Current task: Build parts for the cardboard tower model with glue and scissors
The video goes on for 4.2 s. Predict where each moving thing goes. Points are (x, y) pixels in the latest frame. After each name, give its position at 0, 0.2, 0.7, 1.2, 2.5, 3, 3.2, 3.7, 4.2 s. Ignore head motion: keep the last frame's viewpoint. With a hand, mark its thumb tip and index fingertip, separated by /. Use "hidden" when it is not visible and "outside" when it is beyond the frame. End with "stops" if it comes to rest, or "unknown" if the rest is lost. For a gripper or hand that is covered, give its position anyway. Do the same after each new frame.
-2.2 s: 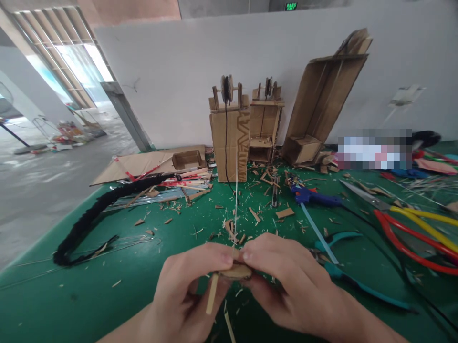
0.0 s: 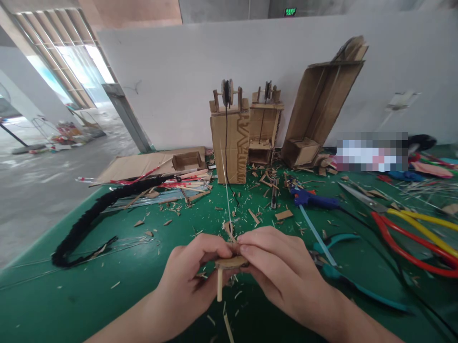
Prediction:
cardboard disc crank with wooden handle and wire axle: (233, 262) (233, 266) (232, 269) (231, 261) (236, 241) (238, 237) (239, 238) (237, 241) (236, 241)
left hand: (230, 264)/(228, 264) (227, 263)/(229, 266) (227, 260)/(229, 268) (232, 264)/(230, 263) (221, 255)/(232, 246) (229, 242)/(239, 232) (229, 240)/(241, 237) (228, 240)/(238, 239) (230, 243)/(239, 243)
right hand: (249, 259)/(238, 253) (248, 260)/(238, 255) (250, 264)/(236, 261) (251, 259)/(236, 261) (239, 239)/(234, 235) (238, 246)/(233, 238) (234, 246)/(233, 238) (233, 240)/(234, 240) (234, 238)/(239, 244)

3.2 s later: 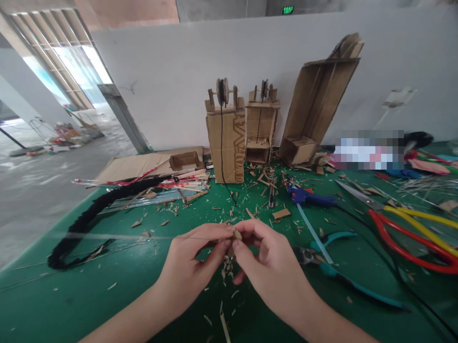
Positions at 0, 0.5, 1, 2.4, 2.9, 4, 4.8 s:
left hand: (225, 240)/(236, 236) (223, 239)/(233, 238) (225, 242)/(235, 242) stops
right hand: (230, 245)/(228, 237) (229, 239)/(229, 240) (230, 238)/(234, 244) (237, 239)/(232, 243) (233, 237)/(231, 240) (233, 238)/(234, 240) (231, 235)/(233, 239)

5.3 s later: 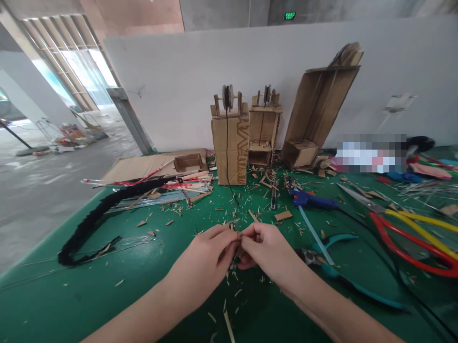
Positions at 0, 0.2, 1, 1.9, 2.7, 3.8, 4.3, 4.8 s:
cardboard disc crank with wooden handle and wire axle: (238, 244) (241, 244) (237, 231) (249, 225) (248, 228) (244, 245) (231, 261) (201, 233)
left hand: (235, 242)/(243, 249) (236, 239)/(245, 242) (234, 223)/(234, 214) (207, 201)/(208, 207) (210, 204)/(210, 207) (225, 215)/(222, 220) (236, 223)/(237, 216) unknown
right hand: (237, 241)/(241, 241) (239, 236)/(242, 237) (240, 235)/(233, 235) (254, 222)/(245, 224) (250, 224)/(256, 244) (237, 254)/(231, 237) (229, 277)/(221, 260) (254, 226)/(246, 208)

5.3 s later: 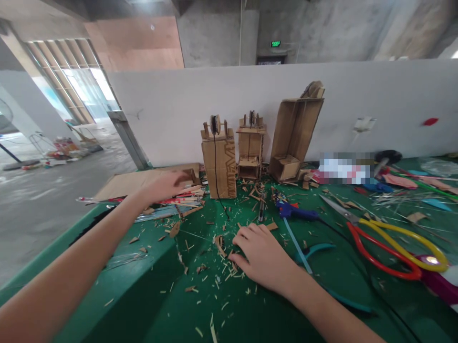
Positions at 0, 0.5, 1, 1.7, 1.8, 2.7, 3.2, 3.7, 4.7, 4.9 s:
cardboard disc crank with wooden handle and wire axle: (175, 230) (170, 238) (220, 270) (334, 263) (332, 277) (312, 229) (259, 204) stops
small U-shaped cardboard bracket: (185, 175) (183, 175) (192, 200) (216, 224) (216, 224) (210, 222) (211, 220) (210, 214) stops
left hand: (186, 185)/(190, 179) (179, 173)/(177, 171) (186, 207)/(187, 211) (208, 243)/(215, 224) (214, 240)/(219, 230) (208, 243)/(219, 231) (207, 231)/(210, 227) (186, 215)/(191, 210) (164, 209)/(167, 203) (168, 214)/(171, 210)
right hand: (233, 253)/(238, 251) (238, 235)/(234, 240) (255, 222)/(248, 224) (249, 242)/(235, 242) (247, 245)/(235, 245) (236, 244)/(230, 245) (224, 259)/(224, 263) (228, 255)/(222, 255) (231, 253)/(223, 254) (233, 251)/(225, 253)

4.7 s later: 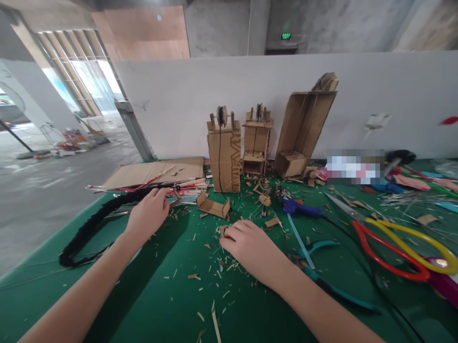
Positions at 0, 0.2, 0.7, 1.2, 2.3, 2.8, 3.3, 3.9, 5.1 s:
cardboard disc crank with wooden handle and wire axle: (265, 200) (264, 200) (271, 207) (271, 205) (271, 207) (273, 209) (284, 220) (282, 290) (272, 268)
small U-shaped cardboard bracket: (213, 207) (213, 207) (213, 207) (213, 207) (213, 207) (213, 207) (218, 208) (225, 210) (249, 227)
left hand: (168, 199)/(171, 194) (172, 205)/(174, 201) (171, 205)/(178, 199) (169, 202)/(178, 193) (171, 196)/(171, 194) (174, 198)/(172, 191) (223, 212)/(222, 200) (212, 221)/(225, 221) (228, 239)/(241, 235)
right hand: (233, 245)/(225, 246) (235, 243)/(227, 245) (241, 237)/(229, 237) (250, 234)/(239, 236) (248, 232)/(237, 235) (245, 230)/(236, 229) (233, 232)/(223, 227) (264, 192)/(263, 178) (272, 197)/(262, 191)

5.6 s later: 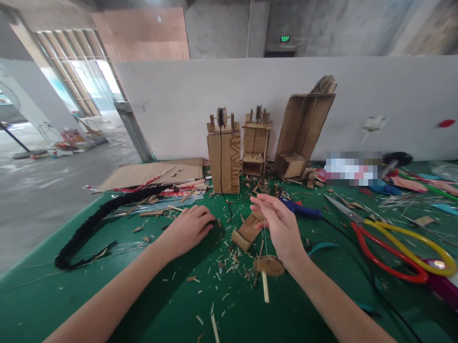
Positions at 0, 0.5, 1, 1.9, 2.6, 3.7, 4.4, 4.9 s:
cardboard disc crank with wooden handle and wire axle: (269, 267) (271, 262) (292, 309) (297, 288) (297, 288) (300, 287) (269, 284) (241, 252)
small U-shaped cardboard bracket: (248, 230) (248, 230) (247, 217) (267, 195) (267, 195) (271, 195) (250, 210) (256, 201)
left hand: (210, 225)/(214, 221) (227, 238)/(232, 222) (231, 230)/(236, 229) (206, 223)/(214, 210) (200, 228)/(210, 216) (202, 211)/(199, 214) (203, 231)/(200, 235) (202, 217)/(203, 215)
right hand: (262, 204)/(256, 197) (261, 203)/(256, 196) (244, 227)/(238, 216) (263, 202)/(263, 198) (263, 203)/(261, 198) (268, 200)/(266, 197) (241, 222)/(237, 217) (255, 217)/(246, 189)

